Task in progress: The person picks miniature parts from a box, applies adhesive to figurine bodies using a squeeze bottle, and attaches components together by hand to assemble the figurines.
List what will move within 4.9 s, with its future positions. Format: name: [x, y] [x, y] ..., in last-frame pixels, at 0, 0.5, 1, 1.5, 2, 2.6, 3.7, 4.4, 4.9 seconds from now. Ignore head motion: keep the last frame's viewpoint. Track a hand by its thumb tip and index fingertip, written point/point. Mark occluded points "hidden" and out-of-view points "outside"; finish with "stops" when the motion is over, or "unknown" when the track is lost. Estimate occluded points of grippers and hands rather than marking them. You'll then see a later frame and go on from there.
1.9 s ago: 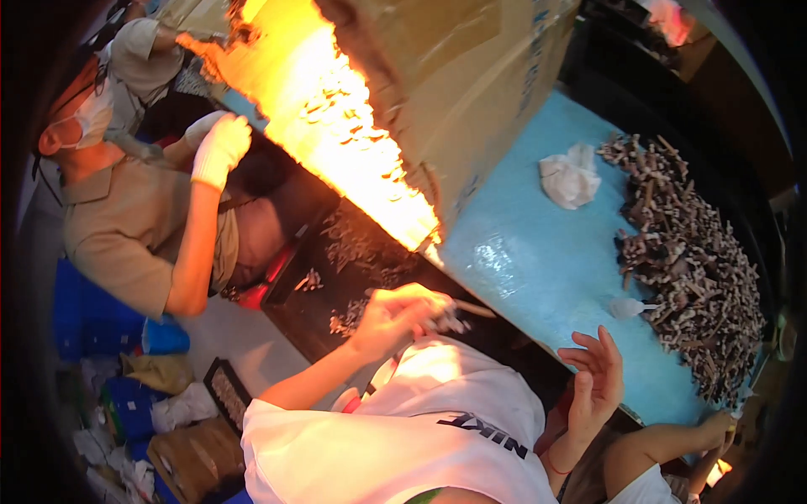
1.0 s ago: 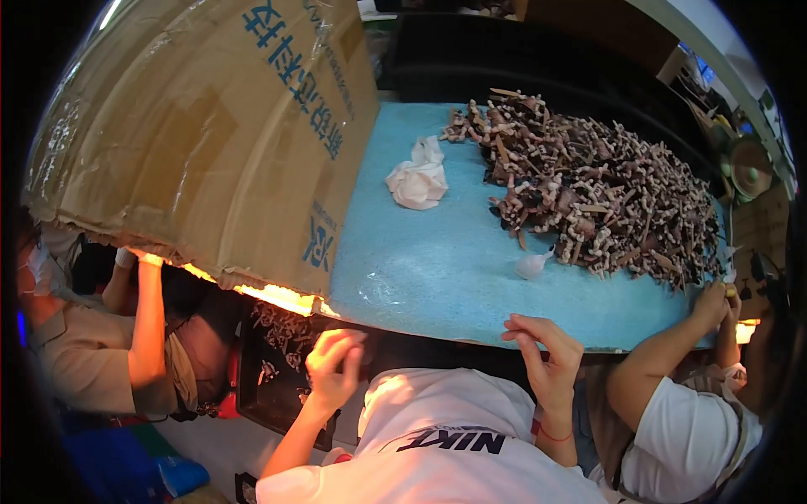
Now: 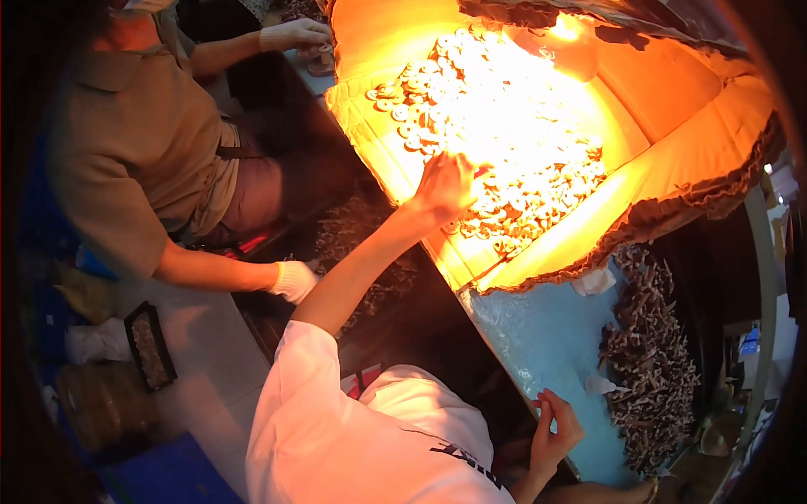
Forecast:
small round tan shield: hidden hidden hidden [454, 165] [554, 365] [567, 353] stops
figurine with tan sword: hidden hidden hidden hidden hidden [632, 389] [609, 441] [551, 397] [559, 396]
figurine with tan sword: hidden hidden hidden hidden hidden [625, 395] [625, 395] [596, 408] [603, 408]
translucent glue squeeze bottle: [598, 384] [598, 384] [598, 384] [598, 384] [598, 384] [598, 384] [598, 384] [598, 384] [619, 411]
left hand: [477, 187]/[484, 170] [510, 169]/[517, 166] [532, 166]/[536, 161] [466, 162]/[462, 160] [550, 361]/[551, 359] [550, 347]/[558, 345] [566, 434]/[582, 420] [556, 400]/[550, 394] [554, 406]/[563, 393]
right hand: [548, 405]/[547, 395] [536, 400]/[535, 391] [526, 401]/[529, 391] [519, 407]/[525, 394] [584, 428]/[589, 420] [635, 406]/[646, 399] [620, 445]/[619, 444] [583, 401]/[607, 392] [605, 412]/[621, 411]

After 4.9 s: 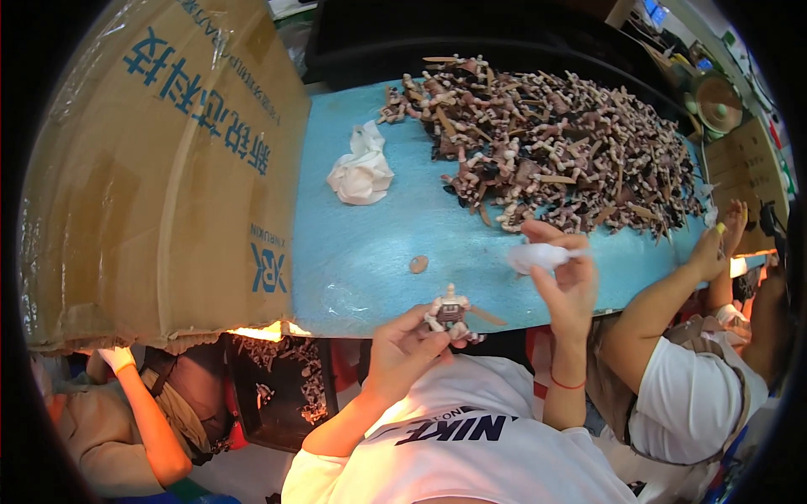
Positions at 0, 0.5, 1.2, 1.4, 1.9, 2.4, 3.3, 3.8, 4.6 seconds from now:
figurine with tan sword: [450, 314] [442, 311] [431, 318] [431, 318] [431, 321] [433, 325] stops
translucent glue squeeze bottle: [537, 257] [564, 352] [548, 384] [550, 384] [548, 381] [558, 377] [548, 380] [549, 382] [556, 380]
left hand: [445, 335]/[452, 306] [450, 331]/[432, 300] [440, 330]/[415, 312] [437, 330]/[415, 313] [440, 332]/[416, 313] [446, 344]/[416, 318] [447, 346]/[415, 318] [445, 348]/[414, 320] [446, 353]/[416, 323]
right hand: [528, 268]/[549, 245] [545, 372]/[566, 335] [513, 404]/[554, 368] [513, 403]/[554, 368] [511, 399]/[550, 365] [538, 394]/[567, 357] [506, 398]/[550, 361] [508, 402]/[550, 364] [519, 395]/[556, 360]

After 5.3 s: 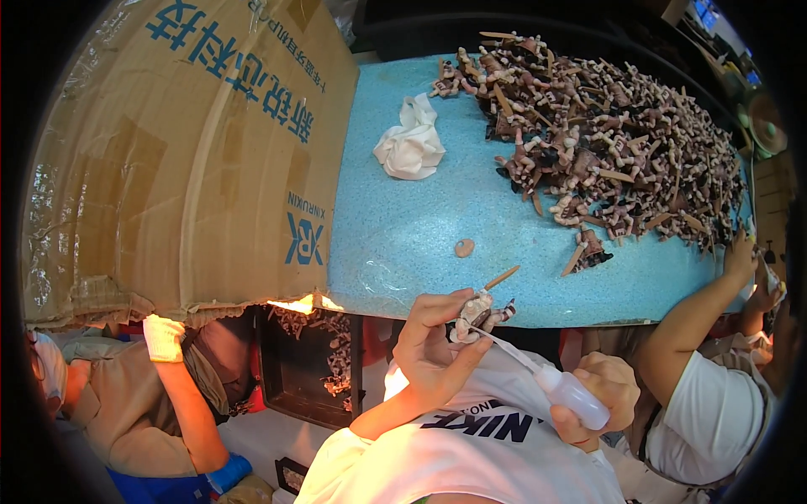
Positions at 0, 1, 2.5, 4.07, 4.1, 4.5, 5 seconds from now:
small round tan shield: [464, 248] [464, 248] [464, 248] [498, 337] [494, 336] [478, 327] [476, 326]
figurine with tan sword: [475, 319] [473, 319] [386, 273] [452, 303] [451, 304] [457, 309] [462, 314]
translucent glue squeeze bottle: [576, 398] [582, 396] [508, 233] stops
left hand: [487, 346]/[460, 308] [483, 347]/[459, 310] [389, 294]/[372, 260] [449, 315]/[430, 299] [448, 316]/[431, 301] [450, 318]/[435, 304] [453, 323]/[442, 309]
right hand: [533, 413]/[580, 377] [543, 408]/[585, 378] [527, 248]/[535, 222] [505, 328]/[501, 312] [500, 329]/[496, 311] [490, 326]/[486, 305] [490, 324]/[490, 310]

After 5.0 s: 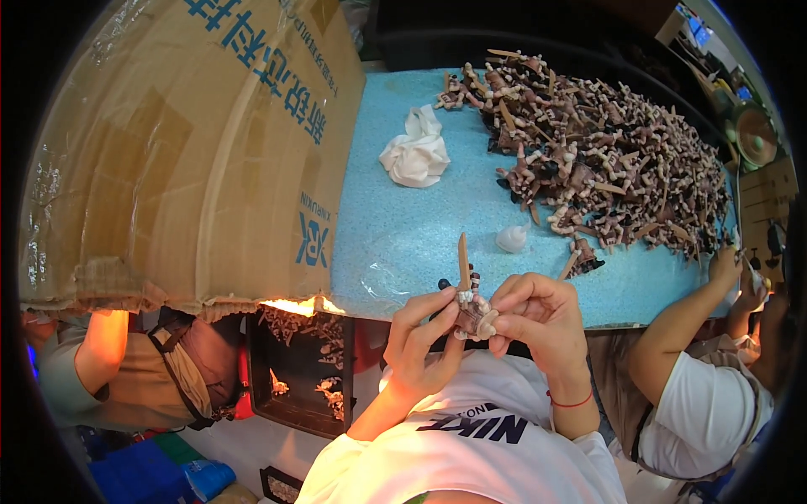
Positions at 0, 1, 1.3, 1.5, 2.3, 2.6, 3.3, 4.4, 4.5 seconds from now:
figurine with tan sword: [470, 314] [484, 317] [489, 320] [490, 322] [494, 320] [488, 314] [489, 307] [496, 323] [495, 323]
left hand: [458, 325]/[452, 308] [476, 347]/[472, 297] [483, 348]/[482, 301] [487, 349]/[481, 303] [486, 347]/[493, 300] [485, 337]/[485, 289] [440, 299]/[498, 291] [507, 355]/[498, 295] [507, 352]/[500, 295]
right hand: [498, 323]/[498, 309] [504, 336]/[511, 307] [506, 339]/[519, 284] [502, 342]/[514, 275] [509, 338]/[515, 273] [505, 336]/[510, 274] [501, 325]/[516, 300] [507, 348]/[527, 281] [507, 346]/[523, 282]

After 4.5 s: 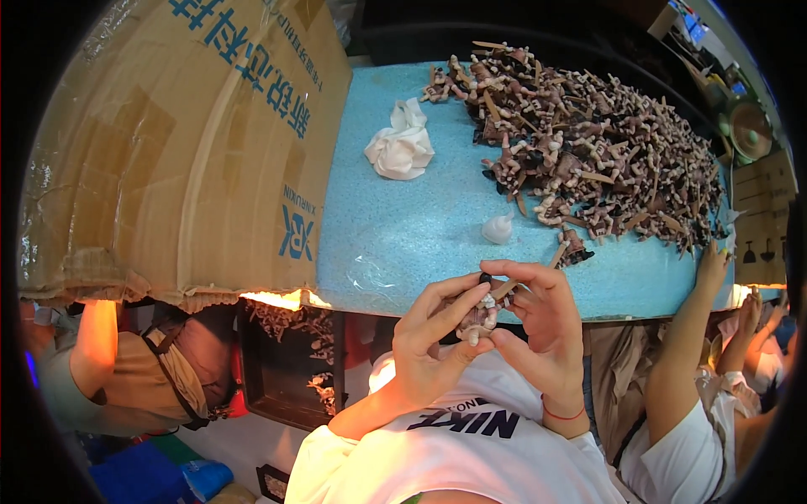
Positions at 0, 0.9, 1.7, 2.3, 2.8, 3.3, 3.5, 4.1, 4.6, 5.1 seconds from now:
figurine with tan sword: [479, 314] [490, 311] [494, 322] [483, 336] [483, 335] [481, 332] [481, 329] [487, 319] [490, 313] [493, 314]
left hand: [492, 344]/[484, 286] [493, 338]/[496, 288] [501, 351]/[510, 301] [485, 359]/[497, 312] [484, 354]/[492, 311] [492, 354]/[491, 308] [493, 352]/[487, 299] [431, 294]/[493, 297] [432, 285]/[495, 287] [496, 346]/[497, 290]
right hand: [492, 337]/[507, 272] [508, 328]/[528, 251] [516, 341]/[541, 256] [499, 356]/[537, 275] [497, 353]/[527, 271] [497, 348]/[529, 267] [494, 351]/[531, 263] [500, 344]/[516, 296] [505, 331]/[516, 289] [512, 333]/[511, 268]

